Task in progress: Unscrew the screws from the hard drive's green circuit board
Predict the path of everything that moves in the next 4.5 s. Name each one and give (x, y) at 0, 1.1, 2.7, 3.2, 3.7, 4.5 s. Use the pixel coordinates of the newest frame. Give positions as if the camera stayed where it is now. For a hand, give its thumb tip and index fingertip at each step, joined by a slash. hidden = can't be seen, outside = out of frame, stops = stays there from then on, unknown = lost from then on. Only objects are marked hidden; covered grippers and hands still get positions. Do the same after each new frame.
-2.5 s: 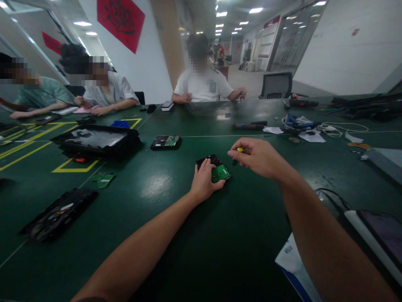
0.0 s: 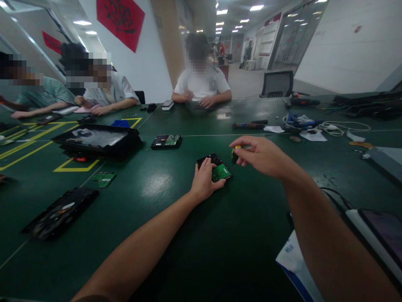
black and yellow screwdriver: (235, 156) (237, 158) hidden hidden (235, 153) (242, 152)

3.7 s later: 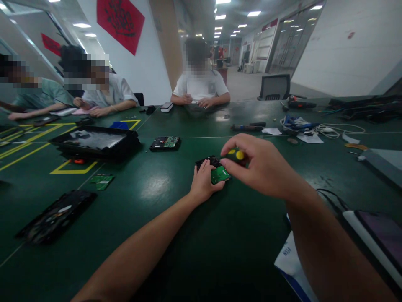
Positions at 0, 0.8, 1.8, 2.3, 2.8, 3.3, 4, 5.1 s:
black and yellow screwdriver: (233, 156) (240, 154) (241, 153) (240, 154) (240, 154) (240, 154) (240, 154) (236, 152)
black hard drive: (212, 170) (212, 170) (212, 170) (212, 170) (212, 170) (212, 170) (212, 170) (218, 185)
green circuit board: (219, 174) (219, 174) (219, 174) (219, 174) (219, 174) (219, 174) (219, 174) (227, 181)
left hand: (222, 182)/(217, 169) (223, 182)/(216, 169) (226, 181)/(222, 168) (223, 183)/(221, 168) (223, 182)/(221, 168) (224, 182)/(221, 168) (224, 184)/(221, 168) (212, 189)/(203, 172)
right hand: (224, 164)/(222, 161) (233, 151)/(235, 153) (234, 152)/(235, 153) (233, 153)/(234, 154) (233, 153)/(234, 154) (232, 153)/(233, 154) (233, 153)/(233, 153) (241, 152)/(242, 152)

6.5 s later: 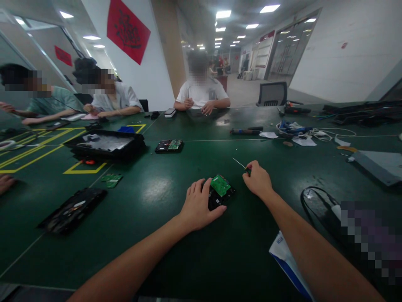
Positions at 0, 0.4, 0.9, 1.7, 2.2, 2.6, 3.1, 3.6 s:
black hard drive: (215, 192) (214, 194) (187, 201) (181, 208) stops
green circuit board: (220, 185) (224, 188) (193, 193) (187, 195) stops
black hard drive with exposed motor: (73, 211) (73, 211) (73, 211) (82, 201) (141, 179) (186, 165) (216, 171) (219, 173)
green circuit board with pale patch: (111, 180) (111, 180) (111, 180) (117, 178) (169, 168) (209, 161) (239, 170) (240, 172)
left hand: (224, 207)/(213, 179) (238, 199)/(225, 170) (203, 203)/(191, 176) (119, 183)/(112, 178) (166, 176)/(167, 168) (209, 167)/(208, 160) (244, 181)/(239, 170) (201, 184)/(197, 172)

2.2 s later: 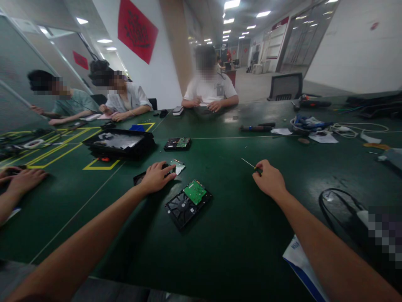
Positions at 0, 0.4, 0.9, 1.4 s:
black and yellow screwdriver: (256, 168) (259, 165) (264, 165) (263, 165)
black hard drive with exposed motor: (151, 176) (194, 163) (224, 169) (228, 172)
green circuit board with pale patch: (177, 166) (217, 159) (249, 169) (250, 171)
left hand: (175, 173)/(175, 165) (217, 165)/(216, 158) (254, 180)/(249, 168) (209, 183)/(205, 170)

